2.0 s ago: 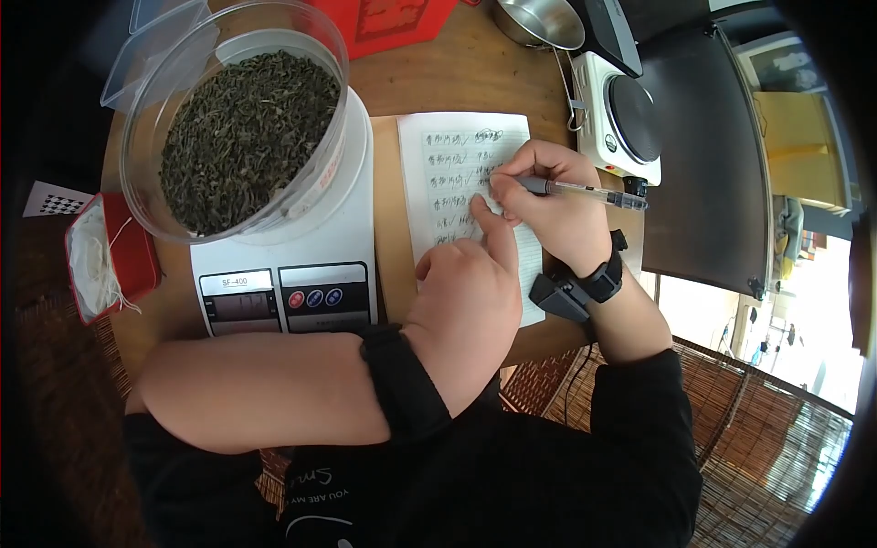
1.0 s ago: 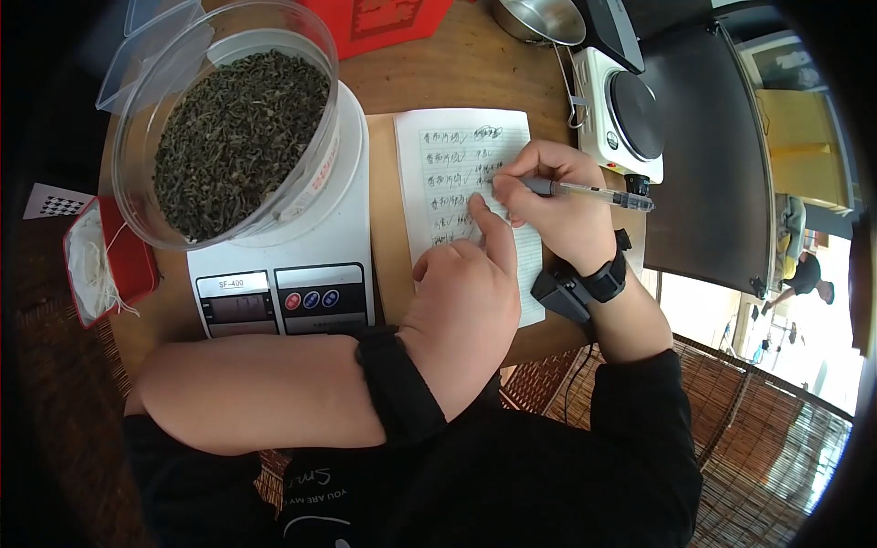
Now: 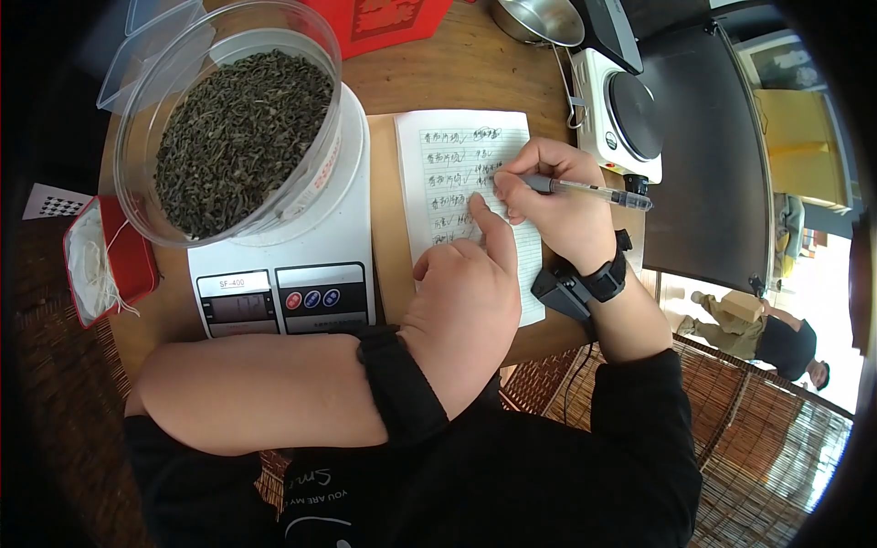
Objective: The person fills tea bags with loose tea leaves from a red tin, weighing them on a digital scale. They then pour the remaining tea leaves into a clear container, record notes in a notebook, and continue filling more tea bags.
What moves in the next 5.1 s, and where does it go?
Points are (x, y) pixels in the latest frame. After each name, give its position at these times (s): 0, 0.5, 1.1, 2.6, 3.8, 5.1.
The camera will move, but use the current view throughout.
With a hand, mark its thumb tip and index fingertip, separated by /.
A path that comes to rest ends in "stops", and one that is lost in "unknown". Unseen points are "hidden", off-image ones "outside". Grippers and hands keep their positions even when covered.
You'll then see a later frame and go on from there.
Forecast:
ballpoint pen: (577, 189) (578, 190) (583, 190) (530, 225) hidden hidden
left hand: (466, 312)/(470, 228) (465, 302)/(471, 227) (466, 302)/(469, 228) (501, 354)/(528, 282) (156, 222)/(126, 93) (298, 236)/outside
right hand: (497, 180)/(504, 184) (497, 181)/(506, 187) (500, 177)/(509, 183) (508, 171)/(480, 142) (432, 79)/(386, 47) (492, 136)/(408, 42)

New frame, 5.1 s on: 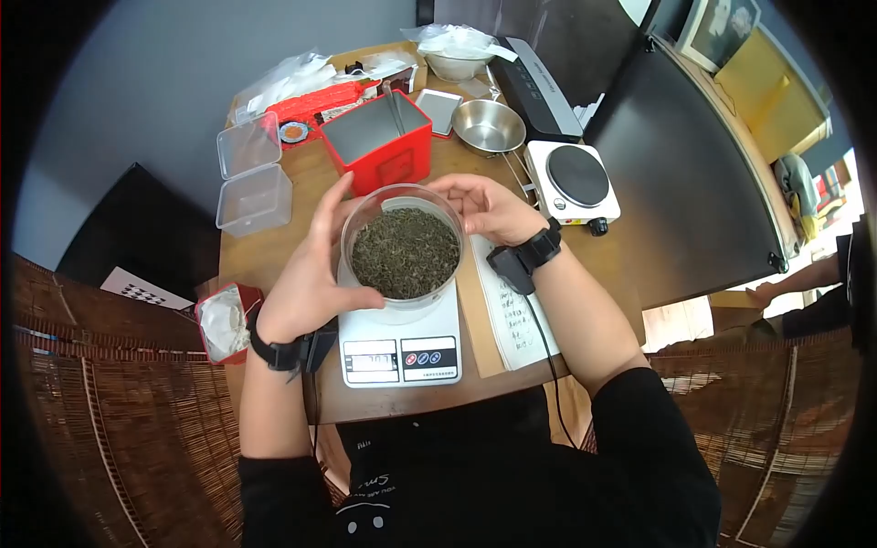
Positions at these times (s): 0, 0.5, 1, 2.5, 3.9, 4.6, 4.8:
left hand: (381, 292)/(350, 180) (346, 311)/(355, 246) (358, 324)/(369, 262) unknown
right hand: (461, 232)/(416, 190) (449, 290)/(392, 217) (454, 287)/(391, 222) (460, 277)/(402, 211) (456, 274)/(404, 215) (544, 156)/(462, 131) (621, 155)/(530, 107)

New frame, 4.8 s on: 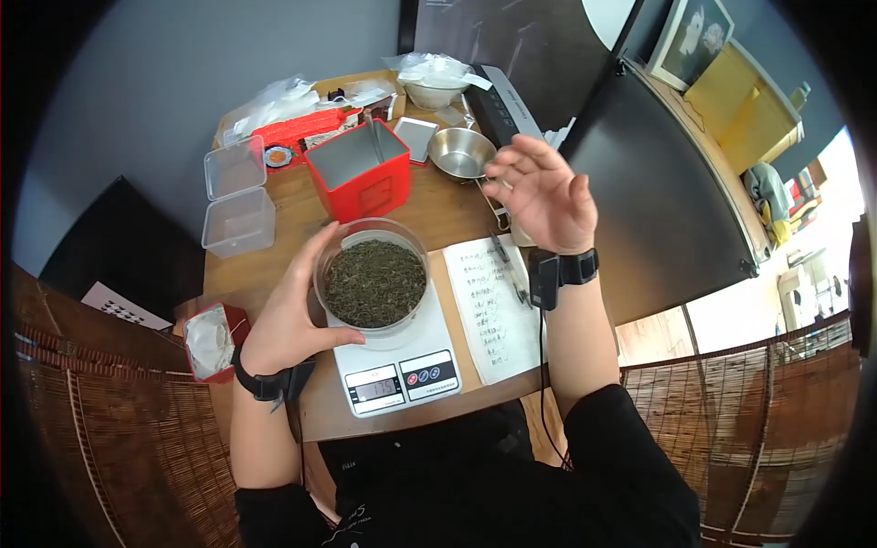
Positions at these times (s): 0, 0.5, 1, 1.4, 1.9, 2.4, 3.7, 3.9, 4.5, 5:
white drawstring tea bag: hidden hidden hidden hidden hidden hidden (204, 339) (209, 336) (214, 332) (208, 222)
left hand: (364, 347)/(331, 223) (353, 345)/(332, 227) (355, 350)/(337, 232) (355, 346)/(338, 230) (353, 346)/(342, 238) (345, 342)/(334, 247) (191, 355)/(176, 338) (207, 353)/(186, 333) (205, 328)/(199, 312) (209, 221)/(202, 211)
right hand: (588, 180)/(505, 137) (518, 285)/(509, 255) (515, 315)/(519, 293) (458, 274)/(448, 239) (429, 298)/(400, 248) (418, 313)/(389, 247) (430, 289)/(398, 213) (431, 284)/(402, 211) (430, 278)/(402, 214) (422, 279)/(397, 225)

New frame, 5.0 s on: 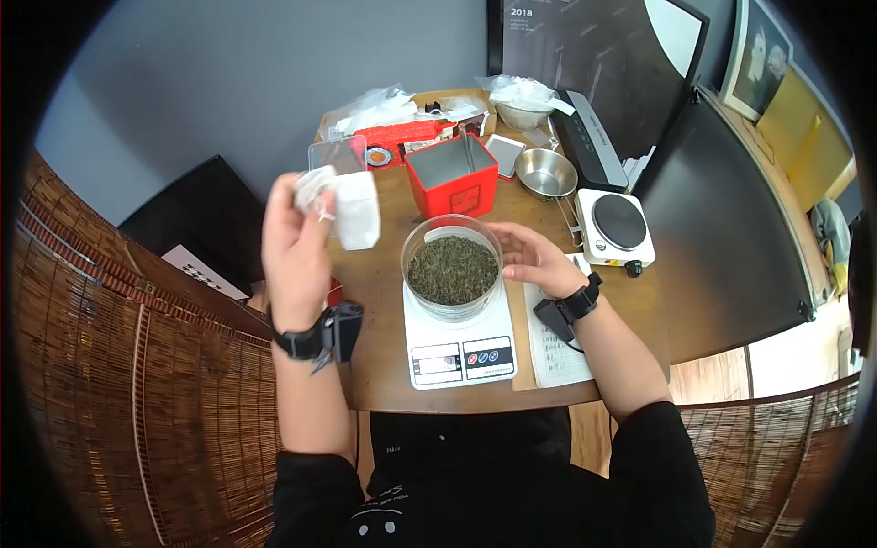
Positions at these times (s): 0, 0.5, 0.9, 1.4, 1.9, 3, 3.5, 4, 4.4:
white drawstring tea bag: (326, 195) (276, 256) (295, 299) (291, 256) (408, 182) (454, 218) (457, 226) (457, 214) (438, 220)
left hand: (327, 195)/(321, 186) (278, 261)/(276, 242) (288, 308)/(292, 284) (283, 267)/(282, 261) (405, 187)/(393, 183) (444, 228)/(449, 206) (452, 238)/(454, 212) (431, 214)/(427, 177) (470, 249)/(468, 163)
right hand: (499, 274)/(483, 226) (503, 274)/(485, 229) (502, 275)/(484, 233) (503, 272)/(485, 234) (505, 251)/(494, 220) (476, 227)/(477, 213) (478, 229)/(485, 215) (482, 223)/(490, 208) (472, 221)/(457, 208)

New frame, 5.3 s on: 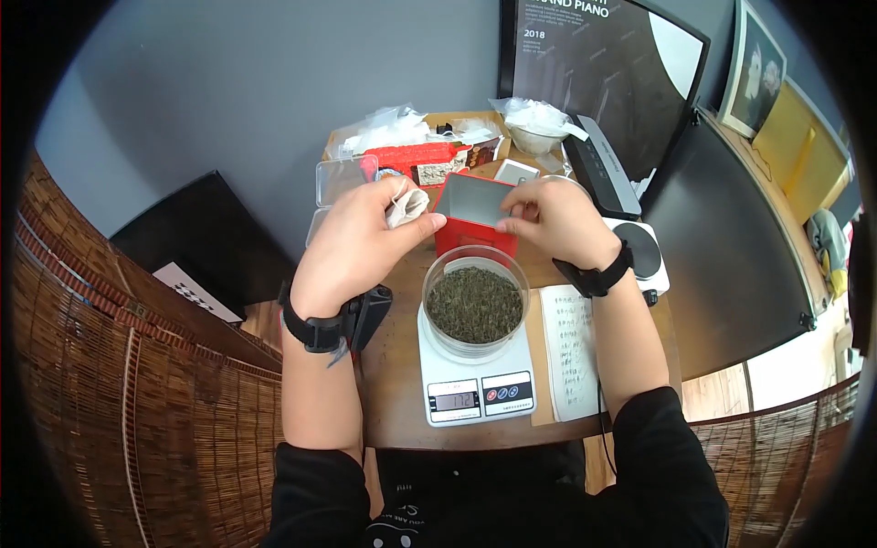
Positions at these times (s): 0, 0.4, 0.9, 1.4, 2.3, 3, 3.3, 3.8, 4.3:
white drawstring tea bag: (407, 205) (415, 217) (404, 254) (404, 264) (417, 274) (419, 276) (415, 273) (418, 271) (421, 270)
long brown spoon: (487, 175) (487, 175) (522, 208) (549, 212) (497, 238) (495, 248) (493, 247) (496, 226) (490, 228)
left hand: (436, 220)/(406, 223) (442, 231)/(413, 227) (432, 263)/(418, 272) (434, 267)/(415, 274) (441, 264)/(418, 264) (443, 267)/(423, 265) (440, 264)/(418, 261) (433, 267)/(414, 257) (438, 275)/(417, 253)
right hand: (504, 233)/(510, 216) (512, 201)/(519, 178) (510, 199)/(515, 192) (551, 179)/(550, 188) (508, 201)/(508, 214) (504, 206)/(501, 227) (508, 197)/(502, 218) (538, 170)/(522, 187) (529, 177)/(513, 196)

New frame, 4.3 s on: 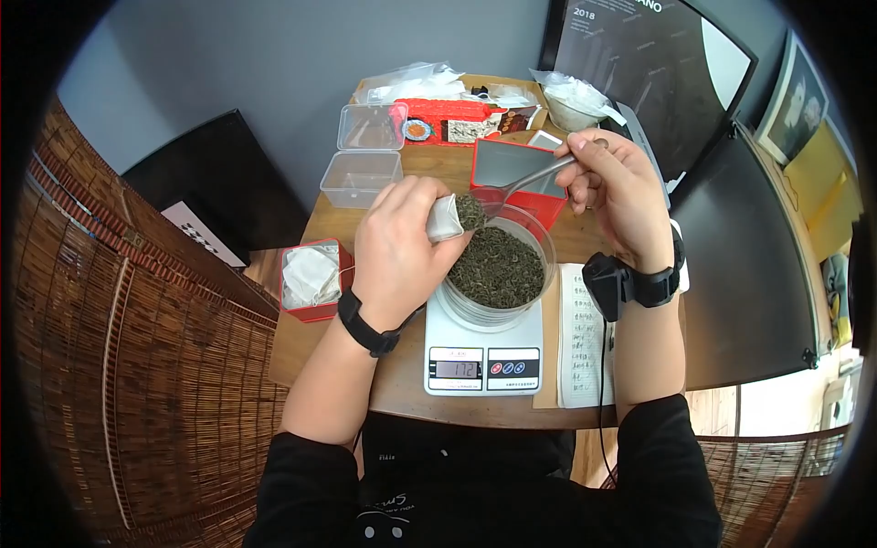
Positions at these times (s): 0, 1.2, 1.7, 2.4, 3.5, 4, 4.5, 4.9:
white drawstring tea bag: (444, 218) (459, 211) (446, 206) (438, 209) (414, 191) (424, 229) (430, 232) (432, 232)
long brown spoon: (529, 178) (563, 183) (557, 192) (557, 202) (561, 206) (534, 206) (536, 196) (535, 185)
left hand: (461, 227)/(442, 199) (479, 227)/(461, 190) (461, 221)/(457, 185) (456, 210)/(454, 180) (442, 195)/(423, 188) (436, 224)/(429, 203) (438, 231)/(434, 209) (433, 233)/(432, 199)
right hand: (575, 135)/(555, 153) (600, 170)/(591, 172) (604, 190)/(589, 184) (601, 206)/(589, 194) (567, 179)/(572, 188) (545, 167)/(543, 189) (564, 150)/(552, 169) (579, 137)/(560, 154)

